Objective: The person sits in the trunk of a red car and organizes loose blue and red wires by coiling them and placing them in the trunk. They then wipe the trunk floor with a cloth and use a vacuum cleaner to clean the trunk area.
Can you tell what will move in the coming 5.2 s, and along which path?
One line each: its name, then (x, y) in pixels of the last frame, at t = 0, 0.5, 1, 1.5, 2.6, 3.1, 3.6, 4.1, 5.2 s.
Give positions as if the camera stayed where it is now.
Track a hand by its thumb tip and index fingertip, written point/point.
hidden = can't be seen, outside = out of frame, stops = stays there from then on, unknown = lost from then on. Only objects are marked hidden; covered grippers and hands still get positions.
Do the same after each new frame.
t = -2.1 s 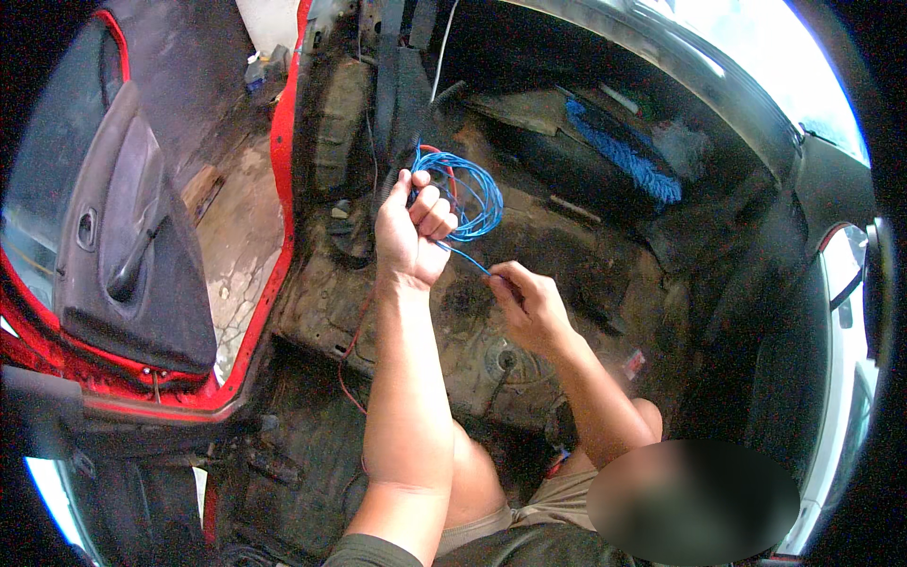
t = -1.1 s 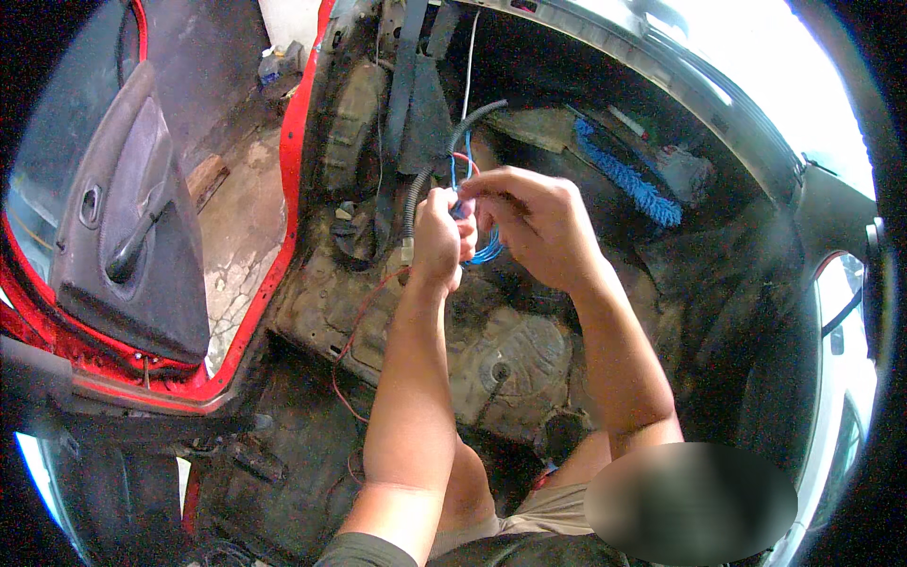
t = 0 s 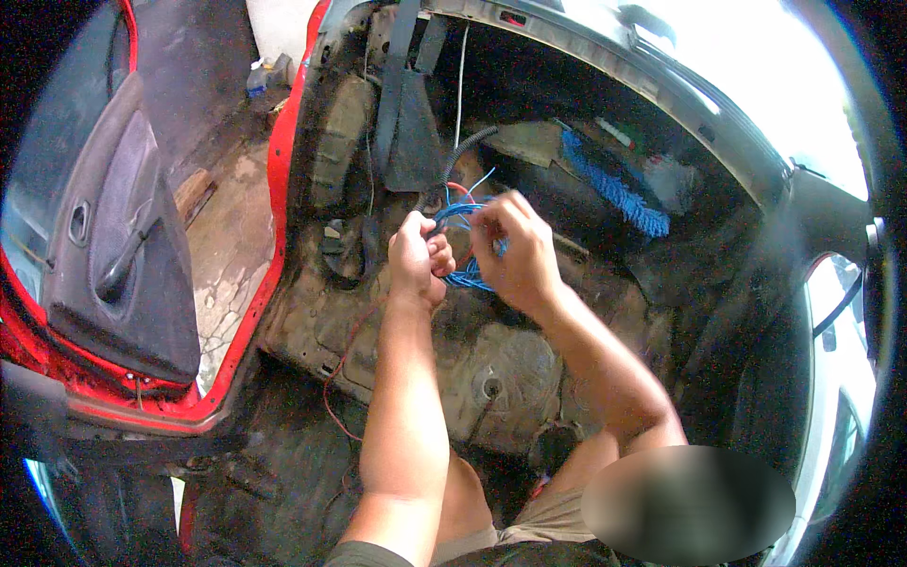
coiled blue wire: (466, 245) (458, 231) (458, 241) (462, 252) (455, 256) (469, 242) (494, 262) (521, 278) (501, 257)
left hand: (426, 217)/(427, 233) (406, 215)/(416, 221) (427, 212)/(439, 221) (426, 199)/(431, 220) (433, 221)/(444, 228) (447, 213)/(455, 208) (455, 210)/(467, 209) (484, 222)/(486, 223) (495, 237)/(491, 217)
right hand: (479, 229)/(479, 217) (501, 216)/(518, 192) (462, 197)/(465, 183) (459, 225)/(448, 218) (462, 230)/(471, 216) (474, 271)/(476, 260) (470, 348)/(463, 335) (471, 383)/(457, 371) (528, 231)/(527, 218)

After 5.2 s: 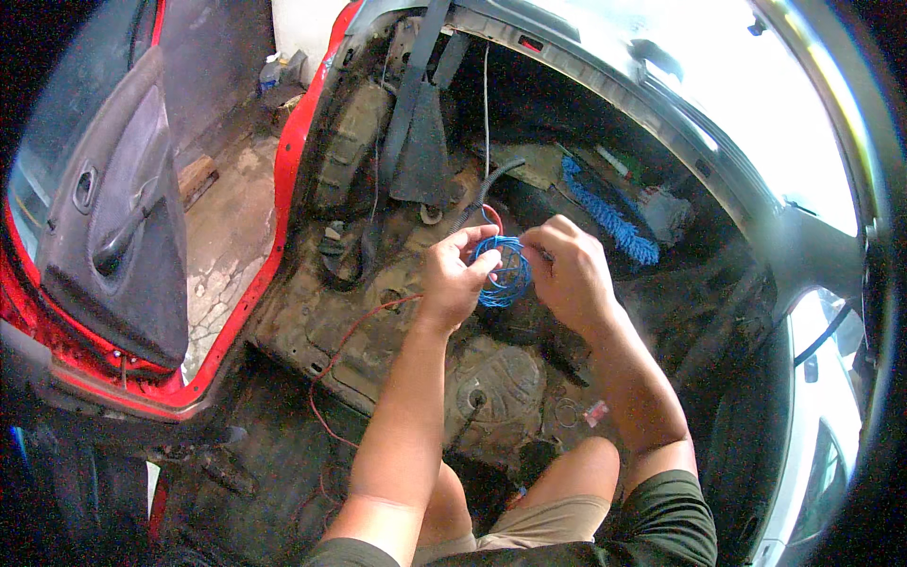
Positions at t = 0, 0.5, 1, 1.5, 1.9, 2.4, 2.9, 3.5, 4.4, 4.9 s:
coiled blue wire: (503, 272) (496, 250) (500, 254) (485, 239) (496, 254) (500, 256) (455, 267) (507, 224) (626, 192) (562, 228)
long red wire: (317, 378) (320, 380) (320, 378) (318, 379) (320, 379) (324, 376) (334, 371) (327, 355) (363, 351) (362, 378)
left hand: (499, 253)/(496, 234) (500, 239)/(486, 215) (481, 231)/(472, 227) (479, 237)/(479, 238) (478, 244)/(474, 228) (507, 249)/(503, 235) (445, 244)/(442, 236) (501, 237)/(477, 221) (306, 428)/(300, 419) (327, 488)/(295, 461)
right hand: (531, 249)/(532, 238) (484, 209)/(491, 183) (488, 205)/(480, 180) (486, 251)/(489, 244) (499, 243)/(493, 248) (526, 302)/(540, 308) (489, 266)/(484, 252) (495, 241)/(472, 238) (610, 184)/(604, 174) (554, 239)/(553, 226)

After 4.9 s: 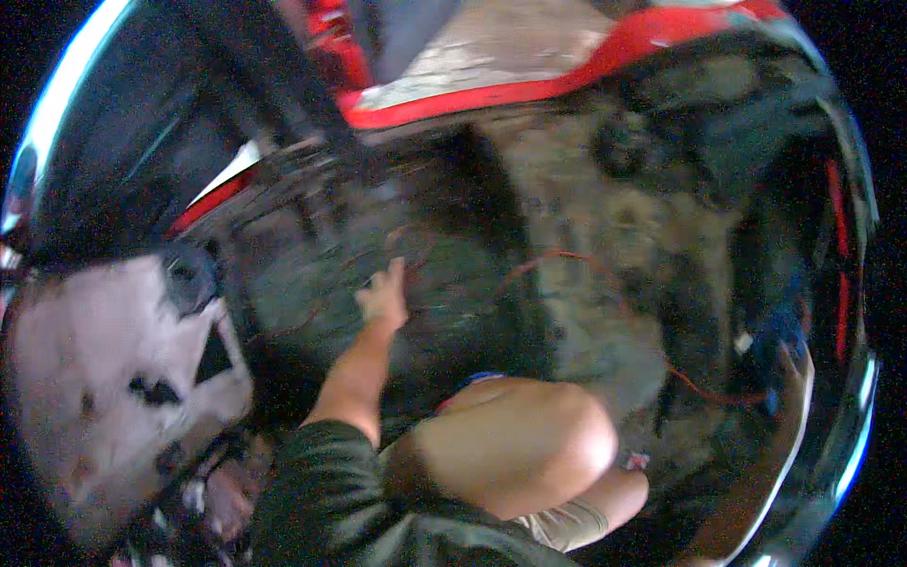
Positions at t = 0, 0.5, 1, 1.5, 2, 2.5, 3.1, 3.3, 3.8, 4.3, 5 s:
coiled blue wire: (779, 337) (832, 274) (669, 185) stops
long red wire: (546, 258) (462, 191) (536, 191) stops
small red and white packet: (636, 461) (636, 461) (636, 461) (636, 461) (636, 461) (636, 461) (636, 461) (636, 461) (633, 449) (663, 453) (709, 398)
left hand: (397, 307)/(395, 260) (341, 216)/(348, 211) (363, 264)/(318, 245) (734, 459)/(747, 426) outside outside outside outside/(709, 561) (738, 548)/(745, 532) (653, 489)/(670, 471) (667, 386)/(665, 373)
right hand: (783, 343)/(784, 331) (827, 280)/(830, 275) (605, 410)/(612, 394) (575, 396)/(578, 400) (595, 410)/(598, 409) (606, 419)/(627, 417) (609, 423)/(624, 420) (610, 419)/(618, 422) (636, 436)/(628, 444) (650, 452)/(653, 456) (660, 384)/(681, 365)

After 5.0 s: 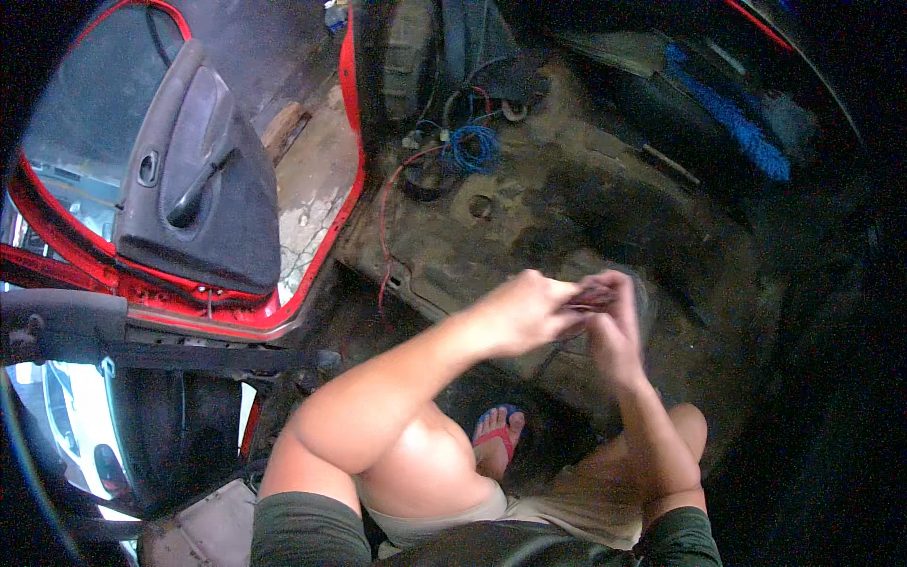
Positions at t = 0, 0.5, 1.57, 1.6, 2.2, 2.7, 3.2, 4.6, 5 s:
black seat belt buckle with strap: (687, 308) (687, 308) (687, 308) (687, 308) (687, 308) (687, 308) (614, 288) (615, 278) (615, 278)
left hand: (579, 318)/(572, 306) (351, 264)/(339, 218) (569, 509)/(575, 494) (566, 512)/(572, 497) (600, 469)/(603, 474) (577, 455)/(571, 477) (595, 486)/(603, 464) (566, 519)/(586, 472) (609, 545)/(627, 500)
right hand: (585, 317)/(593, 277) (529, 371)/(532, 346) (546, 365)/(551, 349) (545, 365)/(551, 347) (551, 358)/(550, 337) (675, 304)/(689, 284) (593, 289)/(603, 303) (555, 312)/(563, 297) (553, 367)/(554, 354)

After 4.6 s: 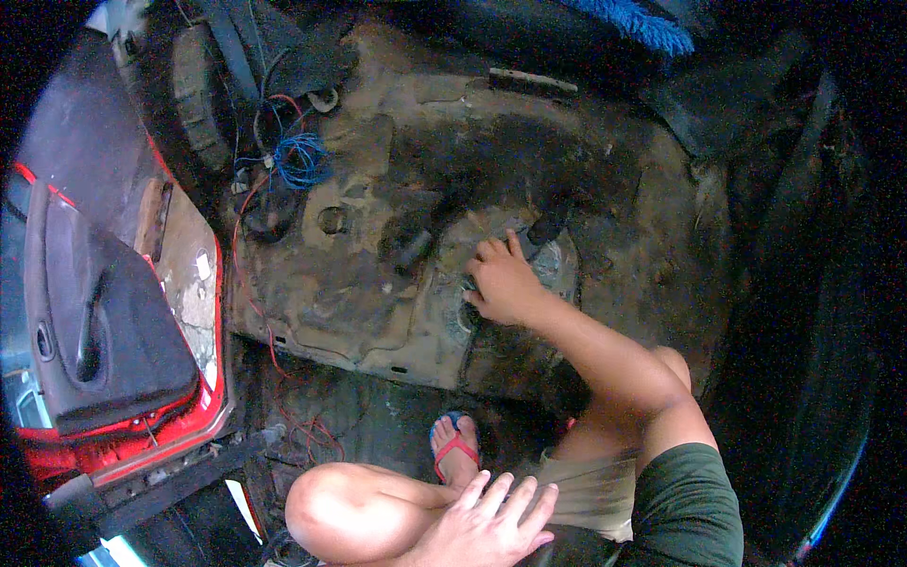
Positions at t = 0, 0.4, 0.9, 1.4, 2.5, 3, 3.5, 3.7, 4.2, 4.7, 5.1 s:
dirty gray-green cloth: (566, 376) (566, 376) (547, 356) (592, 351) (591, 187) (521, 193) (620, 199) (540, 213) (565, 227) (573, 223) (583, 256)
black seat belt buckle with strap: (539, 234) (539, 234) (539, 234) (539, 234) (555, 236) (542, 286) (496, 175) (527, 126) (497, 221) (512, 231) (512, 231)
left hand: (548, 539)/(555, 488) (606, 554)/(613, 502) (605, 541)/(588, 530) (604, 566)/(581, 565) (575, 277)/(549, 252) (590, 292)/(566, 272) (516, 176)/(488, 172) (542, 114)/(514, 118) (508, 235)/(485, 217) (498, 263)/(473, 237) (499, 257)/(484, 225)
right hand: (470, 289)/(475, 268) (483, 356)/(481, 339) (544, 389)/(553, 348) (597, 370)/(610, 343) (608, 203)/(592, 177) (533, 215)/(531, 181) (632, 222)/(627, 194) (555, 238)/(530, 203) (571, 247)/(553, 224) (581, 255)/(563, 221) (592, 261)/(592, 241)

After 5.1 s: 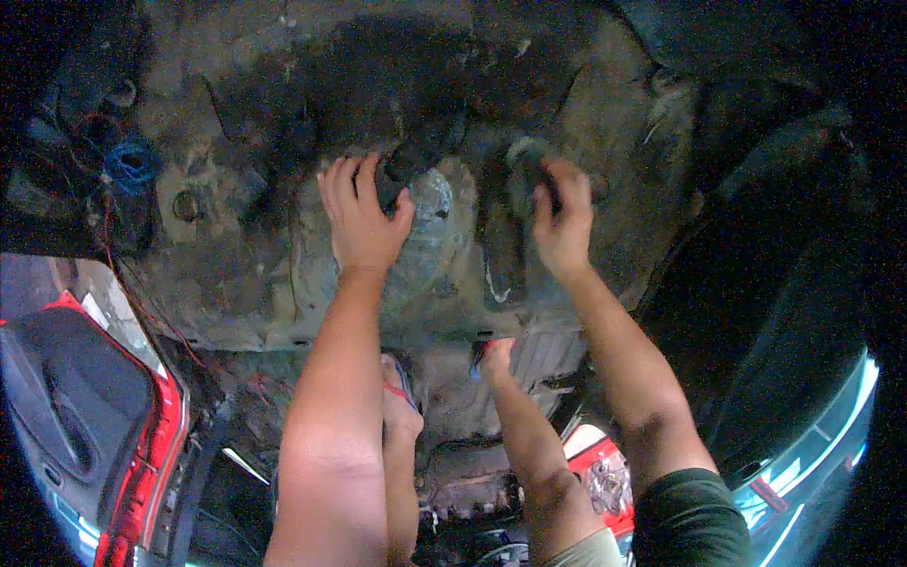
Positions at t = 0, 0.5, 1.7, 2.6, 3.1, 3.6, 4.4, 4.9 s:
dirty gray-green cloth: (533, 174) (505, 129) (561, 160) (442, 70) (515, 46) (581, 187) (376, 56) (381, 63)
black seat belt buckle with strap: (251, 194) (251, 194) (251, 194) (251, 194) (251, 194) (251, 194) (219, 69) hidden
left hand: (402, 192)/(373, 154) (412, 189)/(385, 153) (405, 195)/(379, 159) (422, 208)/(406, 166) (428, 204)/(396, 172) (392, 198)/(359, 156) (240, 41)/(205, 52) outside
right hand: (545, 190)/(547, 161) (478, 152)/(481, 127) (563, 188)/(554, 155) (450, 93)/(442, 58) (532, 106)/(506, 53) (572, 165)/(589, 151) (358, 101)/(366, 83) (375, 107)/(369, 82)

